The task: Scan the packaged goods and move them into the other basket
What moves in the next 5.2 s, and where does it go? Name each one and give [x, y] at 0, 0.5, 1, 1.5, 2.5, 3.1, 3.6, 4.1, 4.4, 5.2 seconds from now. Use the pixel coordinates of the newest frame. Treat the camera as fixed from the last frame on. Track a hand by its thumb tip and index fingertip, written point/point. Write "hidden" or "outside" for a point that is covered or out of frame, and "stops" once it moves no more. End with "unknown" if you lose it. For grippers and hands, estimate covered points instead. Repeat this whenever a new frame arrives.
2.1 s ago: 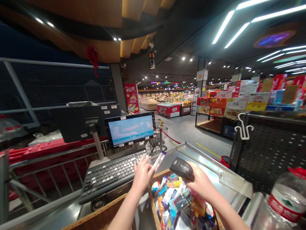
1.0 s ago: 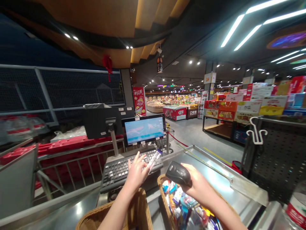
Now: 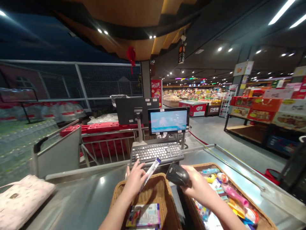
black barcode scanner: [178, 175] [168, 187] [171, 192] [202, 179] [239, 175] [230, 174] [215, 174] [210, 174] [207, 174] [182, 182]
slim white and purple box: [151, 171] [147, 204] [146, 207] hidden hidden hidden hidden hidden hidden hidden
flat teal striped box: hidden hidden hidden hidden [222, 189] [206, 169] [192, 160] [184, 157] [181, 158] [159, 174]
left hand: [146, 175]/[146, 180] [139, 209]/[140, 212] [141, 227]/[143, 227] [181, 200]/[179, 193] [213, 192]/[216, 187] [195, 173]/[196, 170] [181, 164]/[183, 161] [174, 162]/[176, 158] [170, 163]/[172, 158] [151, 180]/[152, 176]
right hand: [187, 186]/[177, 177] [177, 197]/[171, 193] [180, 202]/[173, 198] [210, 192]/[201, 181] [246, 189]/[236, 176] [238, 187]/[226, 172] [225, 187]/[211, 169] [218, 186]/[206, 169] [215, 187]/[203, 171] [191, 195]/[182, 188]

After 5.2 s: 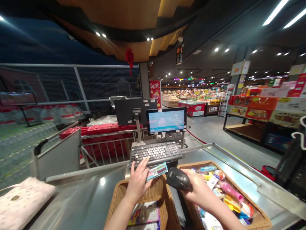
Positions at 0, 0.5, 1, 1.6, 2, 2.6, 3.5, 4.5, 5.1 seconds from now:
black barcode scanner: [178, 179] [165, 190] [165, 193] [212, 172] [228, 167] [231, 165] [209, 156] [193, 162] [176, 171]
flat teal striped box: [157, 172] [147, 198] [147, 217] [146, 207] stops
slim white and purple box: [212, 183] [212, 183] [212, 183] [212, 181] [213, 180] [214, 173] [187, 143] [171, 144] [155, 160]
left hand: [149, 178]/[151, 174] [141, 206]/[142, 200] [141, 226]/[142, 216] [197, 189]/[195, 180] [213, 190]/[208, 181] [209, 177]/[209, 176] [179, 146]/[178, 147] [165, 149]/[164, 149] [148, 165]/[149, 165]
right hand: [187, 190]/[179, 184] [174, 200]/[166, 196] [174, 204]/[167, 198] [219, 184]/[212, 177] [236, 180]/[227, 172] [238, 176]/[230, 168] [215, 166]/[208, 155] [200, 172]/[191, 161] [185, 181]/[176, 170]

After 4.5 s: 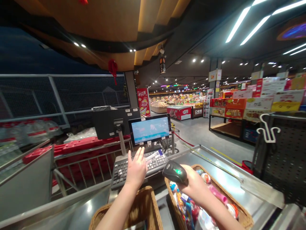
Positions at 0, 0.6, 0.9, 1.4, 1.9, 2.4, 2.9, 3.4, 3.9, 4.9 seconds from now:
black barcode scanner: [175, 172] [159, 185] [153, 195] [150, 213] [147, 221] [175, 192] [205, 170] [206, 165] [197, 163] [177, 165]
slim white and purple box: [153, 155] [135, 177] [129, 197] outside outside hidden hidden hidden hidden hidden
yellow candy tube: hidden [198, 184] [198, 184] [198, 184] [198, 184] [198, 184] [198, 184] [193, 180] [175, 164] [155, 161]
left hand: [147, 161]/[147, 161] [130, 184]/[132, 183] [124, 205]/[126, 202] outside/[129, 229] outside [162, 197]/[162, 187] [191, 181]/[188, 178] [185, 177]/[186, 179] [165, 167]/[167, 166] [145, 166]/[146, 165]
right hand: [182, 183]/[173, 172] [168, 196]/[158, 185] [163, 207]/[153, 198] [159, 223]/[153, 221] outside/[155, 229] [183, 204]/[178, 198] [211, 180]/[206, 175] [212, 176]/[207, 172] [202, 173]/[199, 170] [181, 174]/[178, 169]

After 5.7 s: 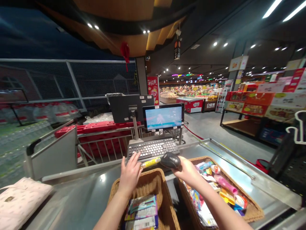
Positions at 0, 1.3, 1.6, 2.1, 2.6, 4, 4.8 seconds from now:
black barcode scanner: [171, 162] [156, 177] [165, 173] [199, 155] [211, 153] [217, 155] [196, 156]
yellow candy tube: [151, 163] [143, 216] [143, 225] stops
slim white and purple box: hidden hidden hidden hidden hidden [201, 169] [172, 152]
left hand: [140, 167]/[142, 167] [138, 214]/[143, 213] [145, 221]/[146, 207] [193, 180]/[190, 174] [200, 180]/[194, 171] [197, 173]/[197, 169] [163, 157]/[164, 156]
right hand: [175, 169]/[172, 165] [162, 188]/[159, 183] [171, 184]/[168, 180] [204, 164]/[200, 161] [217, 163]/[213, 159] [222, 165]/[218, 161] [201, 166]/[196, 159]

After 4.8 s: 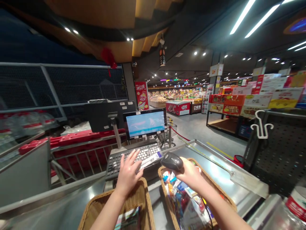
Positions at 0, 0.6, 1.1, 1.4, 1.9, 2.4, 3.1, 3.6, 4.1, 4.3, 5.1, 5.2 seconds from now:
black barcode scanner: [173, 162] [169, 168] [159, 173] [150, 180] [135, 194] [127, 209] [172, 171] [191, 160] [185, 157] [182, 156] [170, 162] [169, 162]
slim white and purple box: [151, 160] [146, 161] [136, 170] [127, 181] [117, 217] outside hidden hidden hidden hidden hidden hidden
thin blue candy stick: hidden hidden hidden hidden hidden hidden hidden hidden [165, 168] [163, 159] [153, 158] [151, 158]
left hand: [141, 167]/[142, 165] [136, 169]/[138, 167] [126, 179]/[128, 177] [115, 192]/[118, 188] outside/[107, 226] outside [163, 188]/[162, 180] [174, 176]/[176, 176] [160, 168]/[161, 172] [155, 162]/[155, 166] [142, 162]/[143, 165] [141, 163]/[142, 166]
right hand: [177, 172]/[173, 165] [174, 178]/[169, 169] [165, 184]/[159, 174] [158, 191]/[150, 182] [143, 205]/[139, 201] [135, 219]/[132, 215] [177, 181]/[173, 176] [196, 169]/[193, 166] [189, 165]/[186, 163] [185, 165]/[182, 162] [175, 171]/[170, 164] [174, 172]/[169, 165]

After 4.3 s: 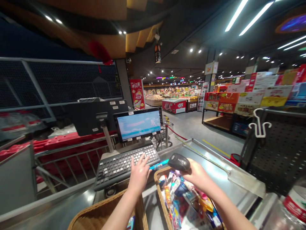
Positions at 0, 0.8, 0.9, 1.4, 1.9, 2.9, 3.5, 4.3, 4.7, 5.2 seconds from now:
black barcode scanner: [179, 162] [166, 170] [165, 171] [157, 176] [143, 190] [132, 207] [179, 170] [185, 164] [188, 164] [189, 164]
thin blue candy stick: [159, 165] [147, 164] [146, 165] [135, 173] [122, 194] outside hidden hidden hidden hidden
left hand: [150, 169]/[150, 173] [135, 171]/[136, 174] [133, 172]/[134, 175] [121, 182]/[122, 185] [105, 205]/[107, 209] outside [165, 186]/[166, 186] [181, 187]/[182, 181] [179, 193]/[181, 184] [181, 189]/[183, 188]
right hand: [183, 172]/[179, 168] [172, 181]/[167, 172] [171, 182]/[166, 174] [163, 188]/[157, 180] [150, 201]/[144, 192] [141, 221]/[137, 215] [185, 181]/[180, 175] [191, 174]/[185, 168] [195, 174]/[189, 169] [196, 174]/[190, 168]

